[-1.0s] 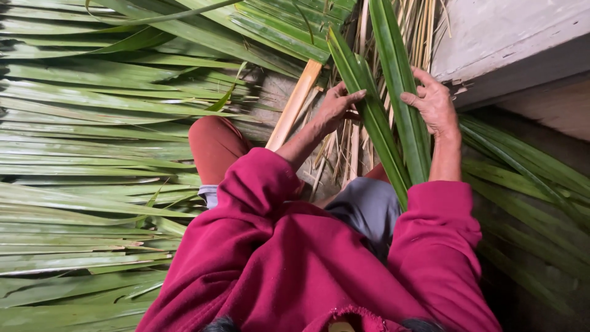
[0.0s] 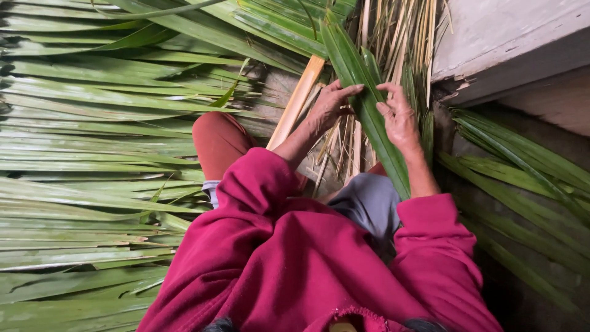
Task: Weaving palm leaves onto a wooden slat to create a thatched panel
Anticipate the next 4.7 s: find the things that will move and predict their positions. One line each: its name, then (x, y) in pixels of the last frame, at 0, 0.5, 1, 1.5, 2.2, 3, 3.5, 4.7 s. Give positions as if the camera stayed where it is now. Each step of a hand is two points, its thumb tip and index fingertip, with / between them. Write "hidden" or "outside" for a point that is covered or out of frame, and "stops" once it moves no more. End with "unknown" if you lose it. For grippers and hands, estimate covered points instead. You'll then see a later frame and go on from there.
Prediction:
long green palm leaf: (371, 118) (369, 127) (370, 121) (363, 113) (331, 94) (313, 86) (306, 84) (309, 78)
long green palm leaf: (373, 100) (378, 95) (376, 96) (359, 90) (334, 80) (314, 73) (308, 72) (305, 65)
wooden slat with woven leaf panel: (315, 57) (315, 57) (315, 57) (315, 57) (315, 57) (315, 57) (315, 57) (320, 36)
left hand: (364, 88)/(359, 85) (362, 92)/(358, 90) (361, 90)/(358, 94) (322, 65)/(317, 69) (273, 50)/(271, 60) (276, 52)/(274, 59) (287, 58)/(288, 76) (309, 58)/(303, 62)
right hand: (377, 103)/(379, 85) (390, 99)/(393, 83) (382, 105)/(384, 89) (364, 88)/(367, 73) (344, 88)/(351, 75) (325, 74)/(338, 95) (315, 67)/(334, 90) (315, 66)/(327, 78)

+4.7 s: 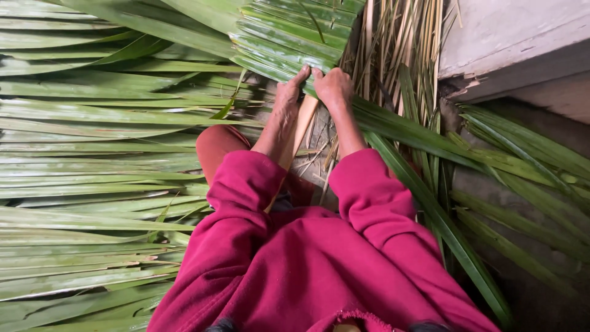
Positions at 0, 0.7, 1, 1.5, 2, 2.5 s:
long green palm leaf: (309, 85) (307, 78) (312, 80) (313, 77) (297, 76) (287, 75)
long green palm leaf: (304, 72) (305, 67) (313, 68) (315, 58) (299, 59) (289, 56)
wooden slat with woven leaf panel: (318, 44) (324, 37) (325, 36) (330, 34) (329, 34) (328, 27)
left hand: (308, 65)/(302, 69) (314, 58)/(307, 68) (313, 55)/(313, 65) (301, 43)/(290, 46) (267, 41)/(269, 45) (250, 46)/(254, 46)
right hand: (315, 73)/(327, 84) (321, 65)/(325, 71) (324, 58)/(328, 61) (328, 63)/(322, 60) (322, 70)/(326, 74) (328, 64)/(326, 69)

